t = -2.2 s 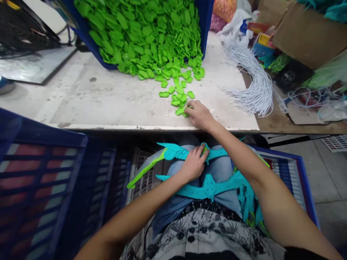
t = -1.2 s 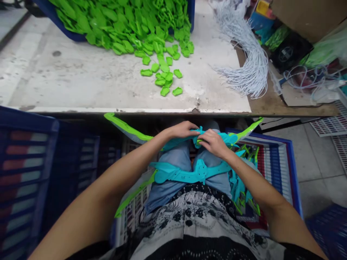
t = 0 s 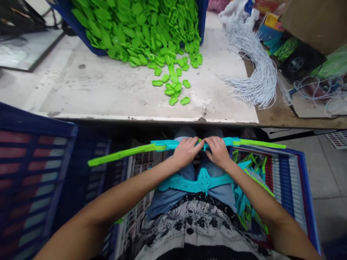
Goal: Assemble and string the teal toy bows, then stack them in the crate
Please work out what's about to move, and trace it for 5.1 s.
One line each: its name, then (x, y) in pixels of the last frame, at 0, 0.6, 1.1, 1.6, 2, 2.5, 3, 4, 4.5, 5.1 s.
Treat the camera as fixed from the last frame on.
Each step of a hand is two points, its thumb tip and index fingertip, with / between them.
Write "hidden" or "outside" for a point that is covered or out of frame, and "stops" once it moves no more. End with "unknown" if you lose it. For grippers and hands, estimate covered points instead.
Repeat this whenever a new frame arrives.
teal toy bow with green tips: (203, 182) (203, 181) (206, 184) (205, 183) (205, 180) (204, 183) (204, 180) (207, 172) (207, 170) (194, 173)
small green plastic cap: (185, 101) (188, 110) (207, 183) (206, 184) (206, 184) (206, 184) hidden hidden hidden (195, 173)
small green plastic cap: (173, 101) (173, 101) (173, 101) (173, 101) (173, 101) (173, 101) (176, 108) (207, 177) hidden hidden
left hand: (197, 148)/(203, 141) (200, 177)/(200, 172) (211, 175)/(203, 178) (209, 180)/(202, 178) (207, 178)/(202, 177) (207, 183)/(208, 172) (202, 185)/(207, 171) (214, 175)/(202, 173) (212, 176)/(201, 172) (190, 180)/(202, 175)
right hand: (206, 148)/(204, 141) (188, 109)/(190, 110) (208, 182)/(208, 186) (207, 182)/(211, 176) (204, 182)/(207, 175) (202, 146)/(200, 145) (177, 109)/(180, 112) (209, 179)/(208, 177) (206, 179)/(214, 164) (263, 115)/(260, 116)

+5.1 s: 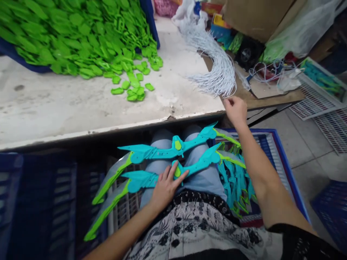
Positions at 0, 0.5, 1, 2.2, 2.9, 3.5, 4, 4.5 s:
teal toy bow with green tips: (177, 173) (180, 170) (195, 169) stops
small green plastic cap: (177, 171) (180, 173) (183, 176) stops
white elastic string: hidden (234, 86) (241, 108) (235, 116) (234, 118) (223, 140) (227, 141) (187, 144)
white elastic string: hidden (237, 83) (244, 101) (243, 111) (240, 108) (241, 112) (241, 110) (243, 113)
left hand: (174, 180)/(186, 171) (185, 159)/(187, 154) (223, 144)/(222, 146) (238, 150)/(241, 149) (239, 148)/(240, 148) (211, 140)/(210, 143) (223, 140)/(220, 142) (150, 147)/(147, 133)
right hand: (226, 101)/(224, 103) (232, 97)/(235, 95) (247, 128)/(251, 128) (242, 147)/(240, 149) (242, 145)/(240, 145) (240, 140)/(240, 141) (241, 139)/(242, 141) (247, 142)/(248, 144)

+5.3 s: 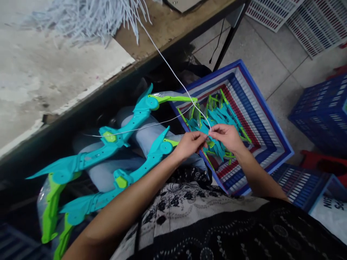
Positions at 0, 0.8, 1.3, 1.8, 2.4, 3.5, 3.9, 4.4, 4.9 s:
teal toy bow with green tips: (123, 184) (124, 185) (123, 185) (141, 173) (131, 182) (147, 178) (102, 242) outside outside
small green plastic cap: (121, 182) (121, 182) (122, 182) (140, 170) (135, 172) hidden hidden hidden hidden
white elastic string: (173, 74) (213, 123) (207, 149) (137, 190) (173, 164) (106, 223) (127, 230) (110, 247) outside
left hand: (209, 138)/(206, 147) (210, 149)/(212, 151) (205, 155)/(200, 160) outside outside outside outside outside outside
right hand: (208, 134)/(209, 134) (213, 146)/(212, 148) (211, 147)/(211, 138) (208, 130)/(207, 115) (127, 203)/(106, 209) (138, 191)/(122, 188) (88, 229)/(76, 230) outside unknown

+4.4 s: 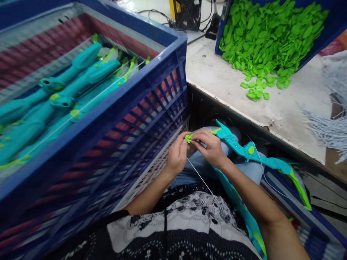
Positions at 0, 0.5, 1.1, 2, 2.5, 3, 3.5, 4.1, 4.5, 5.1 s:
teal toy bow with green tips: (236, 199) (225, 184) (220, 157) (189, 137) (194, 141) (230, 185) (229, 194) (235, 187) stops
small green plastic cap: hidden hidden hidden hidden hidden hidden (232, 189) (240, 184) stops
white elastic string: (267, 182) (267, 182) (267, 182) (267, 182) (267, 182) (267, 182) (272, 183) (269, 184) (262, 184) (244, 161)
white elastic string: (205, 184) (210, 176) (217, 187) (223, 187) (210, 183) (199, 190) (201, 200) (215, 204) stops
left hand: (186, 140)/(191, 134) (196, 137)/(198, 138) (189, 123)/(187, 125) (197, 124)/(195, 128) (192, 133)/(191, 134) (179, 150)/(181, 151) (171, 154)/(172, 153) (241, 139)/(243, 141) (247, 146)/(243, 146) (218, 112)/(215, 113)
right hand: (191, 141)/(189, 143) (227, 100)/(224, 104) (191, 127)/(188, 130) (197, 125)/(190, 126) (197, 131)/(192, 133) (184, 146)/(181, 149) (239, 139)/(236, 139) (248, 158)/(245, 160) (236, 149)/(235, 141) (244, 157)/(237, 146)

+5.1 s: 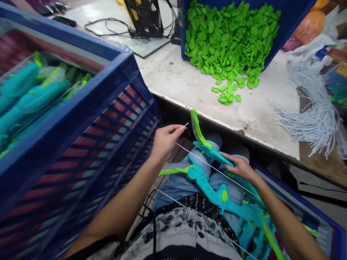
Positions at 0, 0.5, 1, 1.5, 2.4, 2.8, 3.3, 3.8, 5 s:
teal toy bow with green tips: (233, 166) (232, 166) (233, 167) (227, 173) (222, 174) (222, 175) (224, 176) (226, 177) (228, 178)
white elastic string: (222, 173) (222, 166) (223, 166) (209, 181) (189, 159) (149, 127) (144, 127) (150, 130) (178, 167)
left hand: (186, 127)/(185, 127) (188, 117)/(190, 119) (191, 118)/(189, 116) (183, 129)/(181, 130) (179, 132)/(182, 133) (174, 127)/(174, 130) (166, 128)/(168, 129) (173, 128)/(172, 131) (179, 136)/(180, 138)
right hand: (226, 165)/(219, 153) (224, 165)/(217, 154) (223, 166)/(216, 154) (206, 145)/(203, 139) (200, 90)/(199, 95) (169, 138)/(167, 141) (173, 130)/(170, 131) (175, 131)/(168, 124) (182, 134)/(180, 137)

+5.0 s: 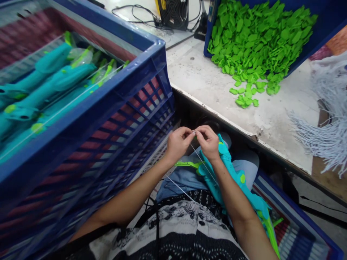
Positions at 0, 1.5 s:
teal toy bow with green tips: (240, 181) (238, 172)
teal toy bow with green tips: (223, 202) (240, 204)
white elastic string: (203, 163) (237, 165)
white elastic string: (192, 200) (234, 211)
left hand: (194, 133)/(195, 135) (225, 181)/(234, 178)
right hand: (198, 131)/(195, 134) (241, 178)/(237, 167)

